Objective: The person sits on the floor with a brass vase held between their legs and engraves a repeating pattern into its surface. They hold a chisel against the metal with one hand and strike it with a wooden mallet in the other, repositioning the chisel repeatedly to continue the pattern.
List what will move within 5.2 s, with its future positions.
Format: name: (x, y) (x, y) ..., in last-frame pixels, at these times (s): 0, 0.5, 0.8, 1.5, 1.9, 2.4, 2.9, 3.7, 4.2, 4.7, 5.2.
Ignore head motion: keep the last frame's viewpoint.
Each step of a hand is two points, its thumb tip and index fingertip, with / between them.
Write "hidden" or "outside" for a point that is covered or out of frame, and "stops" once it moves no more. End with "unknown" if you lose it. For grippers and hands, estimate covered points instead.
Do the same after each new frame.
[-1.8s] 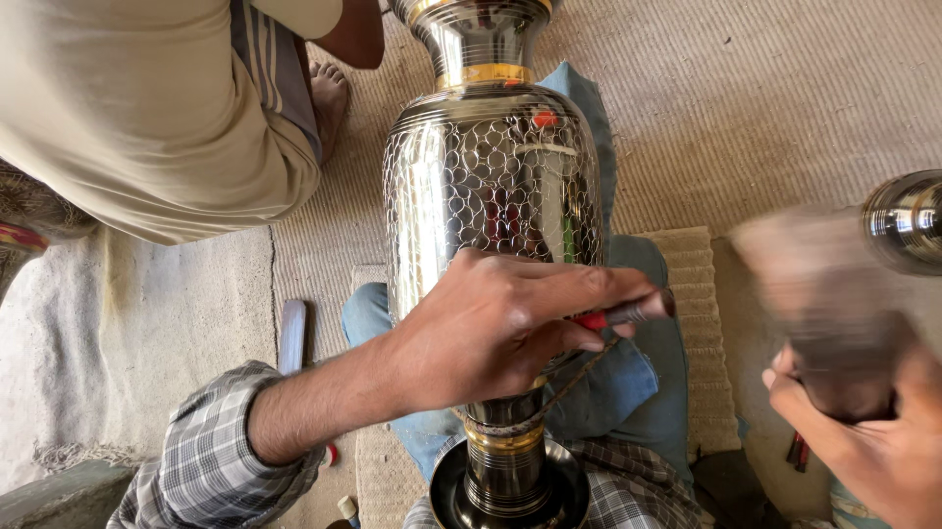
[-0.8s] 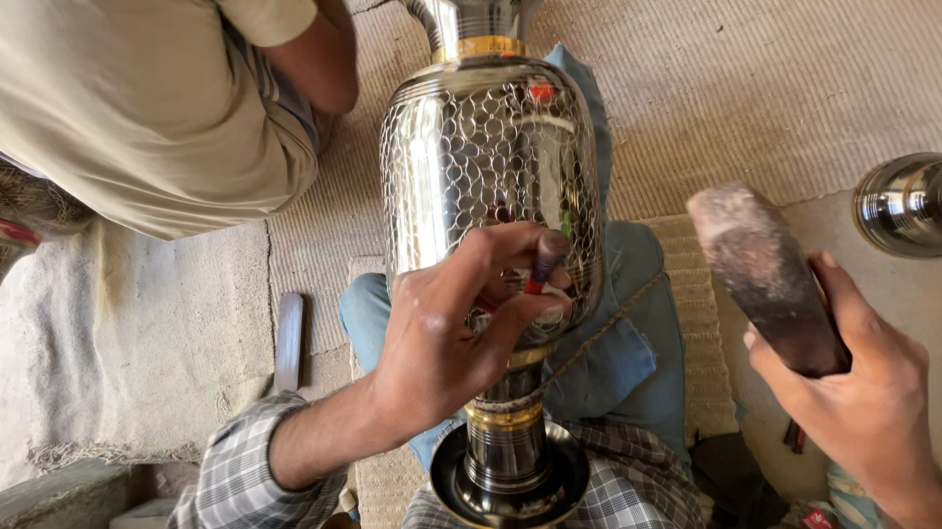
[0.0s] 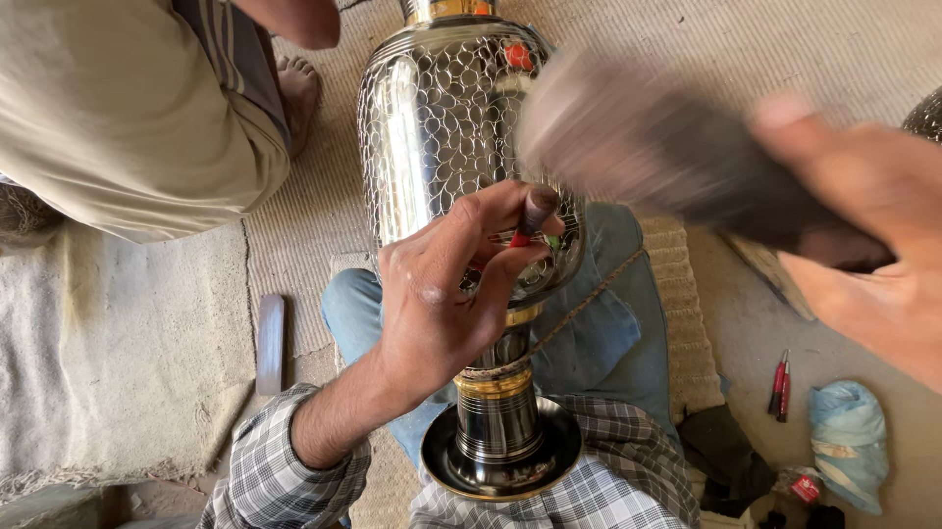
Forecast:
small metal chisel with red band: (530, 220) (538, 238) (567, 246) (585, 261) (531, 268) hidden hidden hidden (551, 264) (584, 287) (620, 329)
dark wooden mallet block: (699, 162) (715, 174) (718, 219) (835, 206) (845, 188) (621, 271) (563, 383) (677, 235) (739, 209) (706, 291) (800, 384)
left hand: (525, 245)/(527, 198) (534, 255)/(539, 215) (543, 256)/(576, 204) (554, 278)/(585, 232) (515, 277)/(527, 247) (475, 299)/(474, 281) (466, 360)/(438, 314) (487, 284)/(466, 267) (538, 283)/(549, 241) (560, 288)/(602, 262) (582, 328)/(644, 326)
right hand: (791, 240)/(739, 147) (773, 255)/(764, 140) (762, 273)/(793, 191) (738, 288)/(769, 262) (758, 274)/(756, 214) (783, 281)/(698, 196) (752, 341)/(668, 242) (775, 254)/(774, 107) (774, 282)/(767, 187) (765, 326)/(796, 289) (695, 340)/(726, 341)

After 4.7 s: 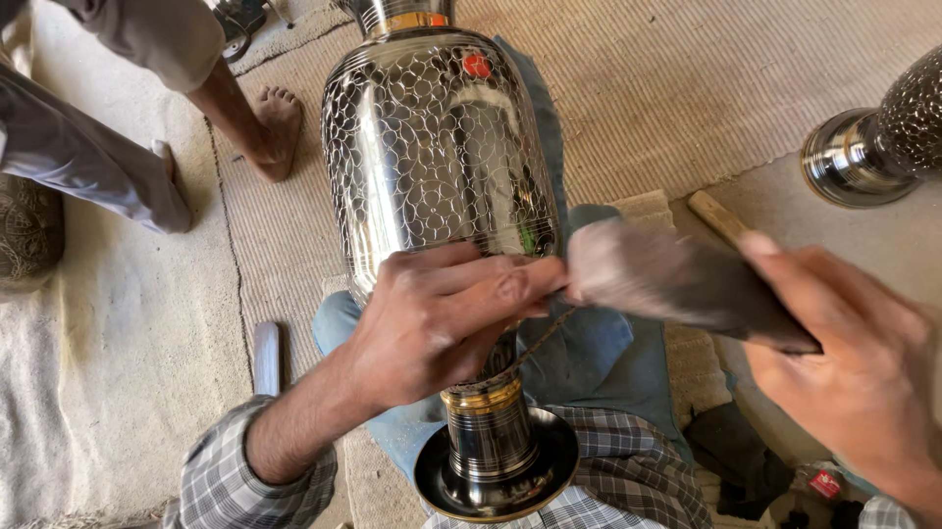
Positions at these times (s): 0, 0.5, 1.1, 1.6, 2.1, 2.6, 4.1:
small metal chisel with red band: (556, 292) (597, 333) (523, 292) (475, 316) (435, 336) hidden (380, 239)
dark wooden mallet block: (689, 287) (795, 376) (741, 343) (682, 355) (675, 311) (648, 347) (751, 282)
left hand: (534, 295)/(570, 265) (559, 335)/(621, 329) (509, 292)/(521, 255) (482, 303)/(479, 291) (478, 321)/(446, 302) (509, 325)/(476, 297) (430, 249)/(411, 214)
right hand: (752, 318)/(778, 278) (685, 338)/(716, 337) (593, 354)/(636, 311) (772, 371)/(752, 330) (837, 356)/(793, 284) (813, 365)/(707, 318) (672, 343)/(687, 308)

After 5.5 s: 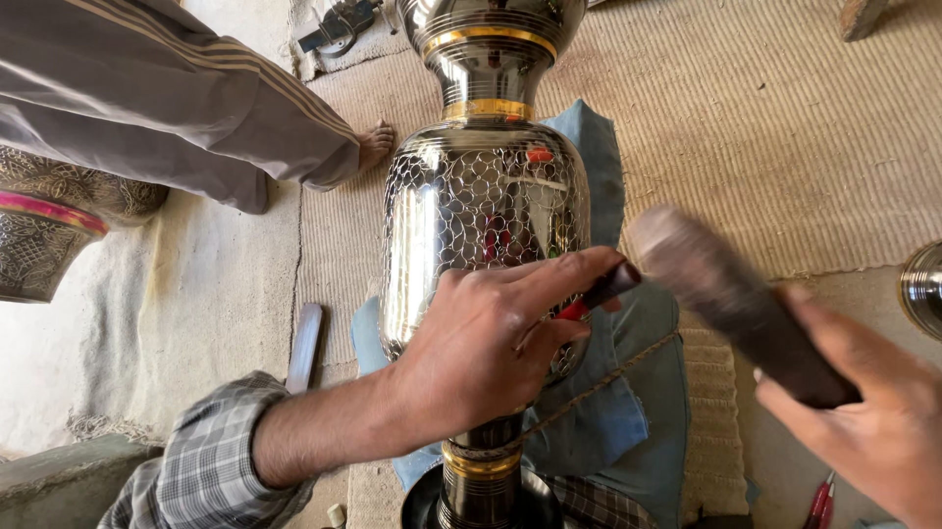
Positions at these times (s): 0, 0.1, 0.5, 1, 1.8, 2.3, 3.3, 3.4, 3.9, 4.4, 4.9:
small metal chisel with red band: (596, 294) (589, 298) (619, 325) (625, 363) (602, 303) (603, 317) (491, 317) (486, 322) (559, 325) (603, 360) (613, 396)
dark wooden mallet block: (739, 306) (807, 266) (812, 333) (786, 409) (747, 395) (816, 334) (684, 278) (673, 279) (787, 295) (747, 386) (726, 437)
left hand: (572, 321)/(612, 253) (572, 330)/(609, 252) (594, 356)/(660, 296) (602, 391)/(684, 350) (581, 343)/(627, 264) (578, 347)/(629, 290) (508, 334)/(480, 291) (507, 332)/(469, 296) (526, 346)/(559, 295) (576, 385)/(637, 335) (574, 415)/(657, 394)
right hand: (758, 390)/(783, 306) (769, 376)/(795, 300) (741, 420)/(795, 345) (711, 449)/(775, 398) (696, 423)/(762, 391) (742, 403)/(774, 347) (773, 299)/(721, 230) (787, 308)/(707, 242) (793, 374)/(808, 266) (725, 446)/(761, 397) (689, 470)/(753, 431)

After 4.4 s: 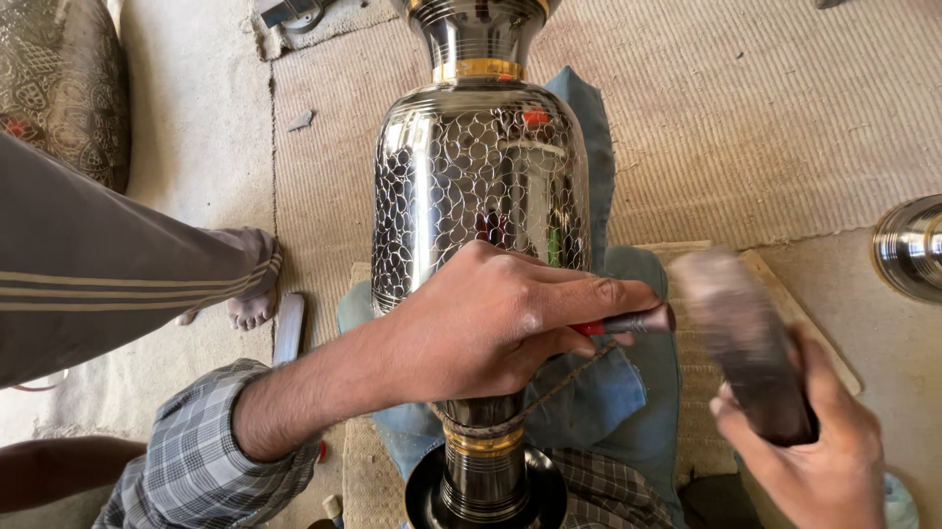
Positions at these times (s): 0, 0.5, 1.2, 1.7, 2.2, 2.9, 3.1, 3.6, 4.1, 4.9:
small metal chisel with red band: (618, 323) (629, 360) (562, 258) (566, 290) (508, 309) hidden hidden hidden (506, 330) (494, 336)
dark wooden mallet block: (748, 347) (726, 399) (738, 362) (800, 258) (674, 280) (569, 362) (611, 315) (612, 343) (705, 305) (651, 299)
left hand: (591, 351)/(655, 294) (589, 382)/(675, 354) (562, 294)/(569, 222) (551, 320)/(582, 255) (518, 313)/(514, 263) (386, 407)/(430, 315) (479, 352)/(398, 339) (492, 343)/(455, 333) (510, 336)/(506, 321) (490, 348)/(456, 343)
right hand: (728, 406)/(763, 356) (691, 433)/(752, 391) (712, 398)/(784, 349) (769, 339)/(792, 295) (778, 311)/(745, 205) (803, 384)/(636, 327) (834, 348)/(713, 268) (862, 375)/(688, 301) (811, 355)/(762, 258) (863, 390)/(739, 303)

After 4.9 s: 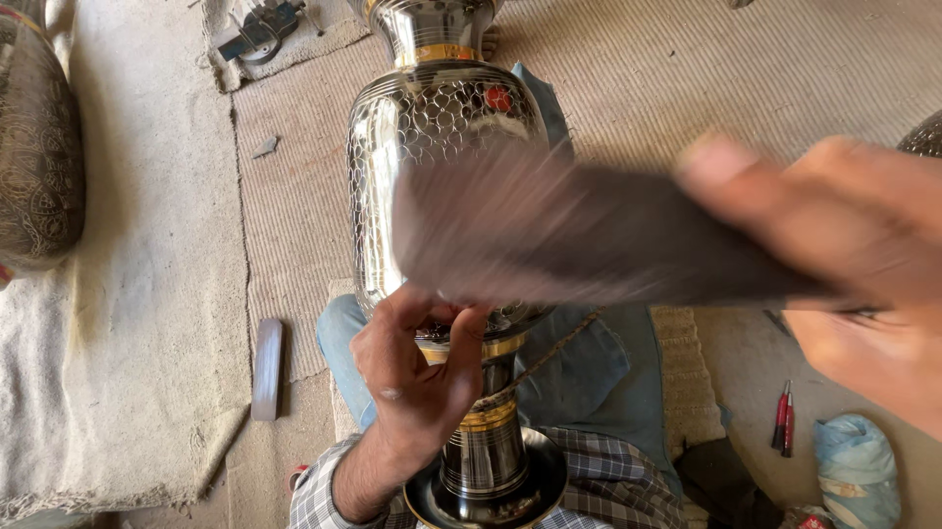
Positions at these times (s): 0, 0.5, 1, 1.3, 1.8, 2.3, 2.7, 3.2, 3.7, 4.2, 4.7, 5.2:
small metal chisel with red band: (477, 275) (471, 282) (548, 275) (589, 291) (602, 336) (617, 331) (610, 326) (529, 242) (459, 311) (504, 296) (570, 287) (610, 332)
dark wooden mallet block: (618, 235) (662, 238) (683, 252) (700, 288) (766, 387) (760, 383) (692, 357) (718, 318) (656, 247) (657, 255) (794, 240) (777, 339)
left hand: (475, 299)/(441, 292) (491, 293)/(460, 268) (535, 290)/(564, 238) (567, 324)/(617, 266) (570, 347)/(638, 333) (584, 356)/(662, 336) (576, 346)/(640, 326) (525, 258)/(539, 220) (494, 301)/(449, 301) (519, 301)/(508, 271) (544, 298)/(579, 260) (577, 352)/(643, 321)
right hand: (813, 287)/(693, 215) (796, 254)/(728, 183) (739, 300)/(745, 190) (699, 342)/(738, 294) (663, 371)/(697, 366) (653, 387)/(727, 363) (655, 375)/(687, 359) (669, 357)/(708, 320) (769, 289)/(714, 219) (766, 281)/(716, 202) (770, 300)/(761, 234) (676, 366)/(709, 346)

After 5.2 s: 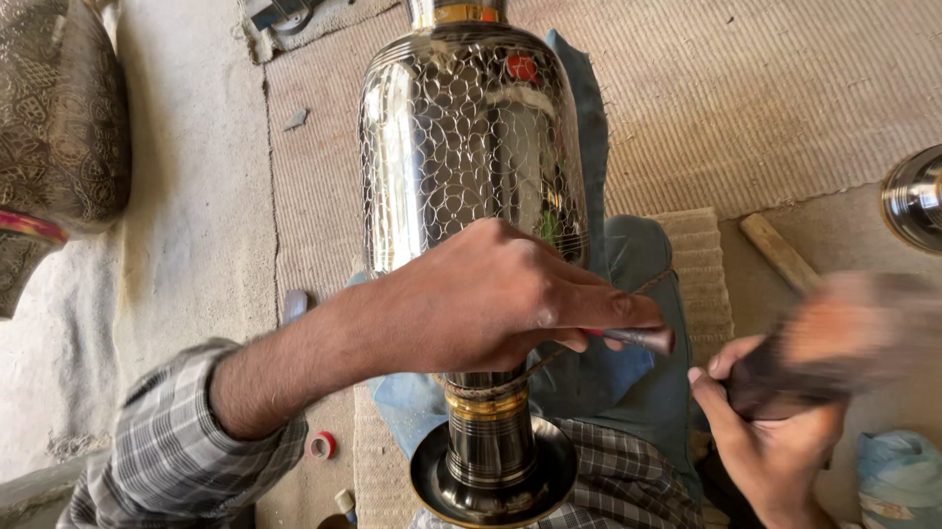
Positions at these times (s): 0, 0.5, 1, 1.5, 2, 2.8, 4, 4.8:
small metal chisel with red band: (627, 335) (631, 360) (643, 330) (645, 308) (526, 253) hidden (633, 307) (651, 323)
dark wooden mallet block: (824, 350) (720, 385) (810, 394) (831, 373) (728, 303) (670, 373) (855, 336) (737, 366)
left hand: (589, 353)/(665, 325) (589, 361)/(660, 353) (599, 351)/(676, 328) (612, 335)/(672, 294) (526, 275)/(531, 241) (510, 307)/(494, 297) (541, 310)/(638, 279) (622, 341)/(684, 319)
right hand: (703, 370)/(743, 351) (679, 379)/(716, 364) (694, 378)/(754, 373) (724, 362)/(790, 348) (724, 341)/(790, 268) (862, 367)/(749, 302) (802, 361)/(838, 317) (680, 398)/(732, 359)

